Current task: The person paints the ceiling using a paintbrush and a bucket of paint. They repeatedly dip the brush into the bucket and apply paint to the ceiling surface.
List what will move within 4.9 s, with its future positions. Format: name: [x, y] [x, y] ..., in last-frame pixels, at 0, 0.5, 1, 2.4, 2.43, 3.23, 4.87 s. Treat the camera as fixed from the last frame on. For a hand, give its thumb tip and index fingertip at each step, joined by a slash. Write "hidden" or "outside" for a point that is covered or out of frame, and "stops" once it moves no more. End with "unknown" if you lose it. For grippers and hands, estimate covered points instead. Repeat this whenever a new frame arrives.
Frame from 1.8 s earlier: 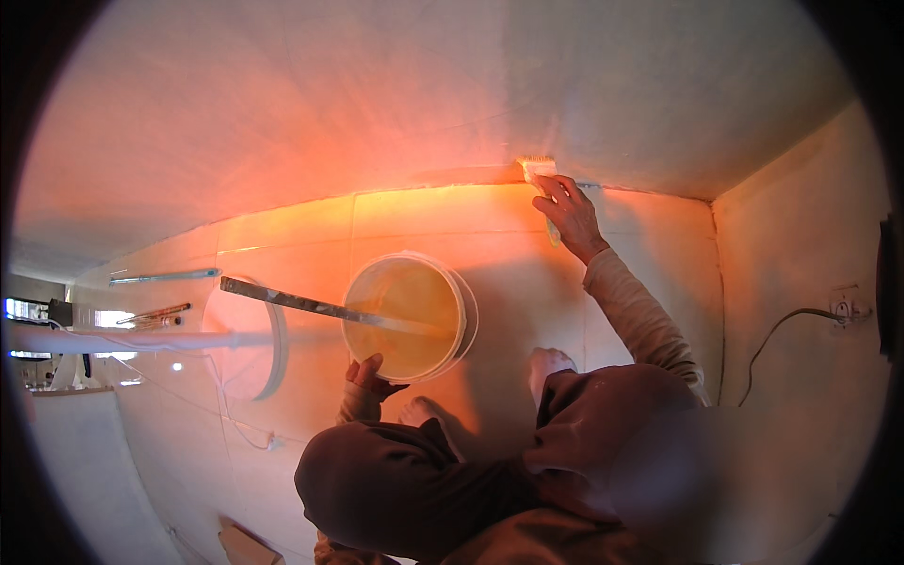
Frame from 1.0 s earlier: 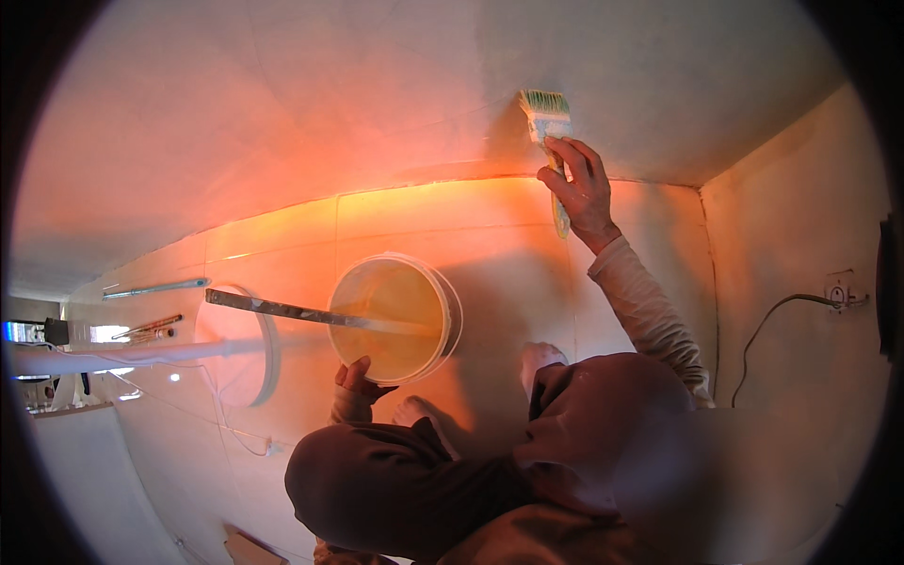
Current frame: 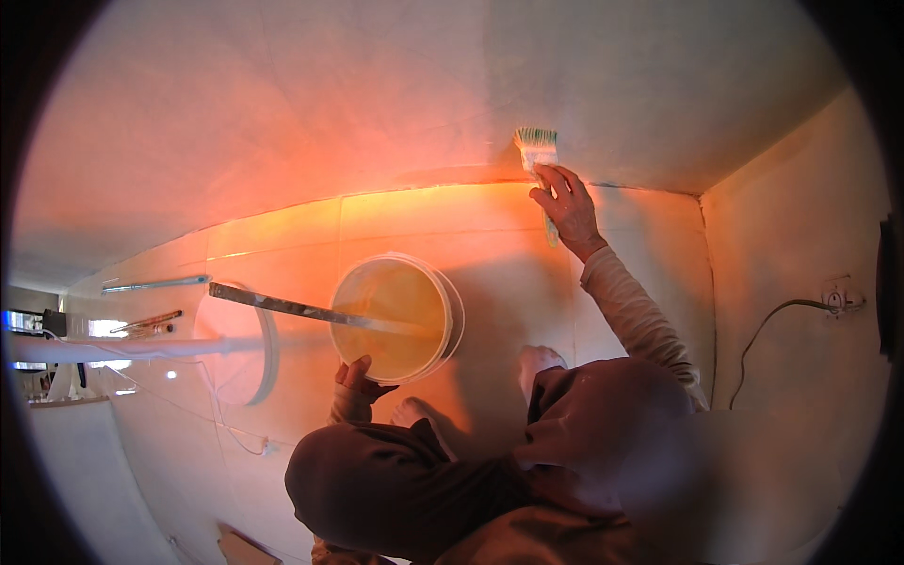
paintbrush with yellow handle and green bristles: [542, 172] [543, 180] [523, 193] [521, 183] [520, 179] outside hidden
right hand: [546, 198]/[539, 191] [553, 203]/[540, 191] [525, 215]/[512, 204] [529, 205]/[514, 192] [531, 201]/[515, 188] outside unknown

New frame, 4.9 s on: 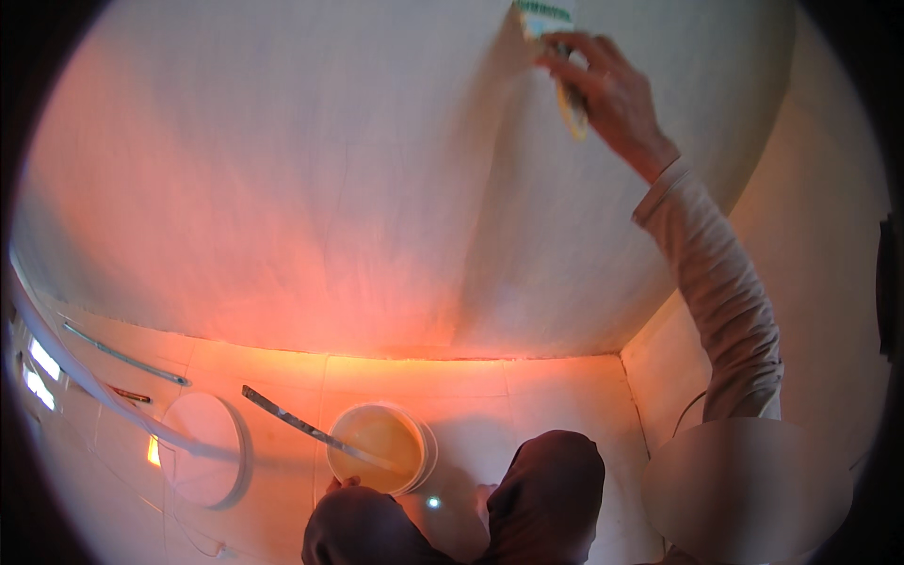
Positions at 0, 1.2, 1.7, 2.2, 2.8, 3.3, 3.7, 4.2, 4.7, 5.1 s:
paintbrush with yellow handle and green bristles: [557, 54] [577, 76] [537, 130] [514, 245] [493, 330] [489, 380] [382, 429] [386, 427] [415, 437] [430, 453]
white paint bucket with stirring stick: hidden hidden hidden hidden [381, 447] [391, 446] [388, 448] [386, 451] [388, 457] [395, 465]
right hand: [566, 76]/[543, 59] [577, 82]/[568, 70] [547, 149]/[534, 137] outside [494, 353]/[489, 347] [488, 380]/[486, 372] [379, 435]/[384, 427] [384, 439]/[386, 431] [412, 439]/[412, 434] [456, 435]/[446, 438]

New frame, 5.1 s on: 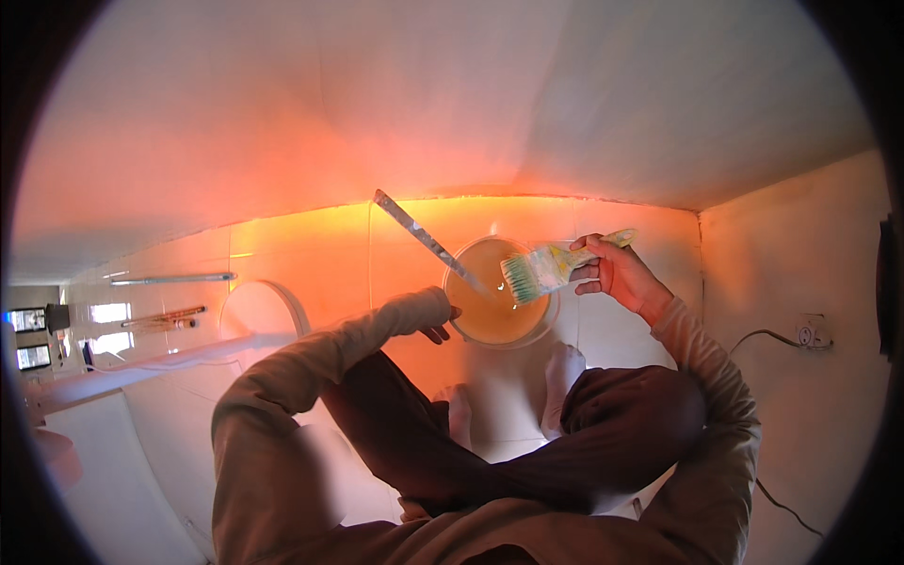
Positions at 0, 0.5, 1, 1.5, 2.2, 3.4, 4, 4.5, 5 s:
paintbrush with yellow handle and green bristles: [561, 263] [625, 246] hidden hidden hidden hidden hidden hidden hidden
white paint bucket with stirring stick: [499, 292] [483, 293] [484, 300] [477, 299] stops
left hand: [458, 310]/[453, 314] [452, 302]/[455, 284] [442, 303]/[437, 289] [436, 300]/[427, 290] stops
right hand: [589, 241]/[574, 247] [671, 242]/[654, 224] unknown

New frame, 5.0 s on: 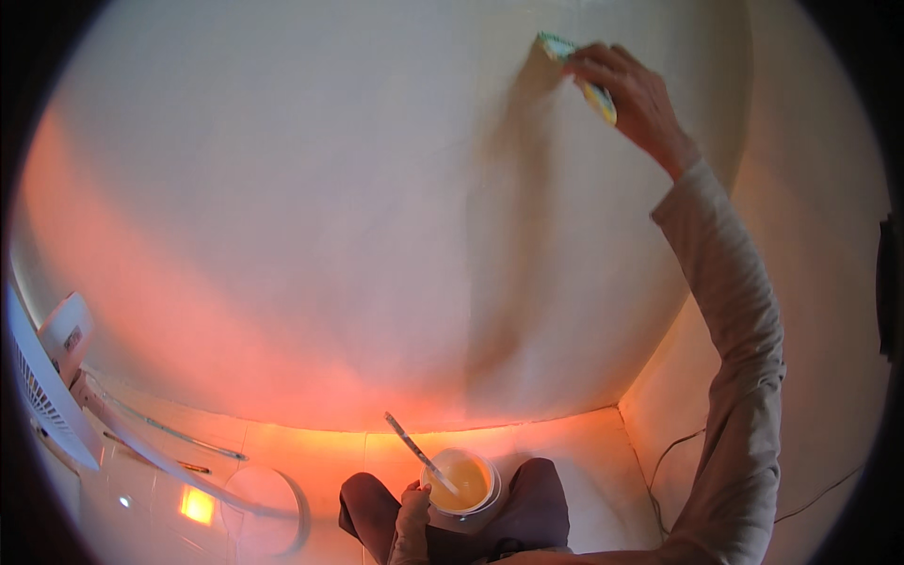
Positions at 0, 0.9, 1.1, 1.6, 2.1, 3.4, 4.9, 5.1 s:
paintbrush with yellow handle and green bristles: [573, 71] [506, 96] [495, 204] [513, 30] outside [505, 105] [603, 101] [592, 107]
right hand: [585, 82]/[575, 69] [515, 107]/[498, 91] [505, 213]/[489, 206] [516, 35]/[508, 25] outside [518, 112]/[502, 103] [602, 100]/[601, 91] [595, 121]/[589, 106]

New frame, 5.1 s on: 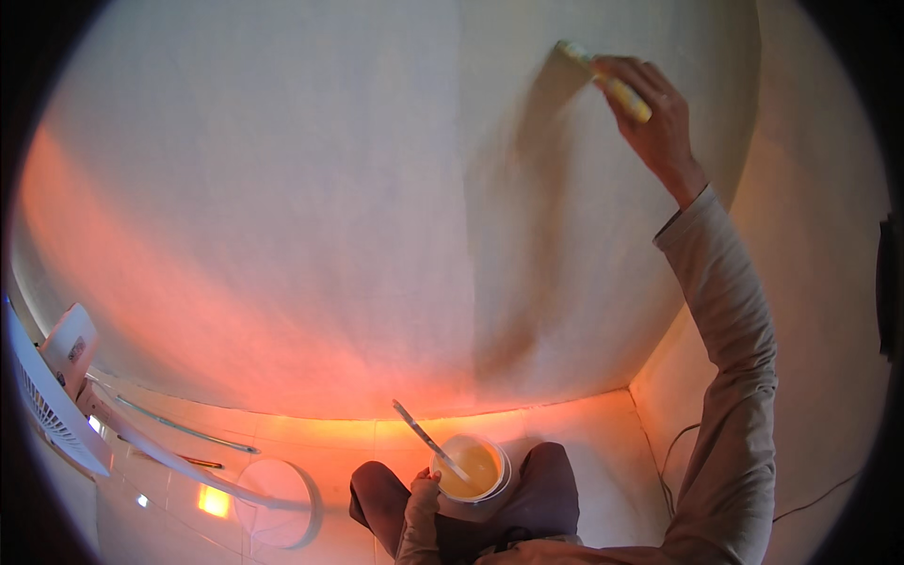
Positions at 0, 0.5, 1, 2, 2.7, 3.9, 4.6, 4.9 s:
paintbrush with yellow handle and green bristles: [600, 76] [613, 21] [558, 167] [575, 161] [555, 177] [533, 247] [575, 100] [548, 276]
right hand: [605, 91]/[597, 74] [616, 25]/[611, 13] [567, 175]/[554, 163] [564, 168]/[570, 154] [547, 187]/[549, 170] [547, 262]/[530, 254] [571, 103]/[556, 84] [561, 287]/[546, 277]

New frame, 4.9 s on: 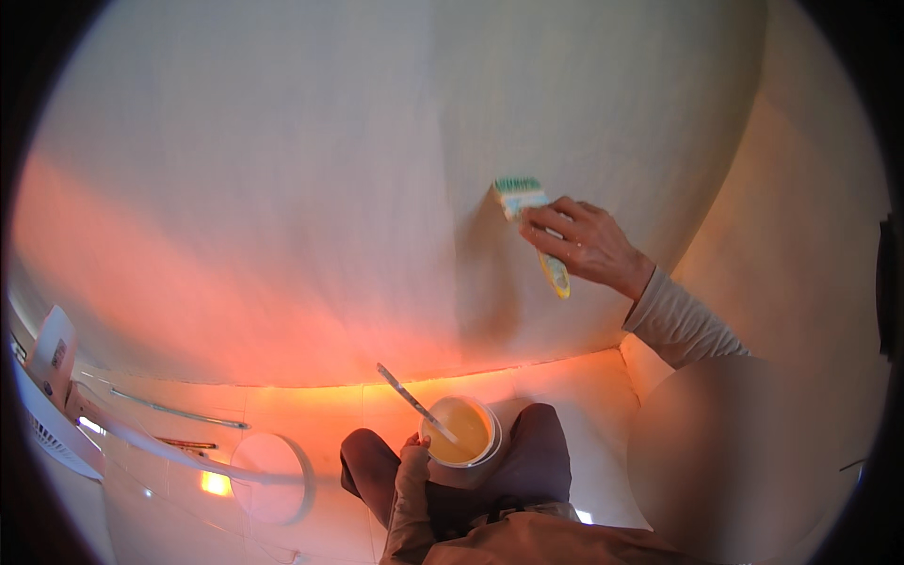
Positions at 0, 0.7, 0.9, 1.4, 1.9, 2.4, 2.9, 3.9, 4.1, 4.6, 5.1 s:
paintbrush with yellow handle and green bristles: [533, 226] [557, 115] [564, 80] outside [544, 183] [520, 365] [531, 397] [719, 144] [658, 198] [561, 305] [590, 334]
white paint bucket with stirring stick: [459, 432] [457, 433] [457, 434] [459, 431] [457, 430] [459, 430] [470, 437] [550, 383] [541, 371] [571, 361] [559, 369]
left hand: [427, 435]/[423, 430] [425, 436]/[423, 432] [424, 439]/[422, 436] [437, 441]/[436, 435] [435, 458]/[433, 448] [441, 450]/[430, 439] [449, 466]/[433, 437] [510, 454]/[444, 391] [501, 450]/[429, 395] [532, 450]/[443, 390] [519, 448]/[433, 399]
right hand: [548, 238]/[530, 227] outside [581, 98]/[558, 75] outside [555, 201]/[542, 190] [525, 364]/[524, 358] [547, 391]/[536, 388] [730, 145]/[700, 138] [669, 201]/[631, 196] [555, 312]/[535, 298] [586, 345]/[561, 311]

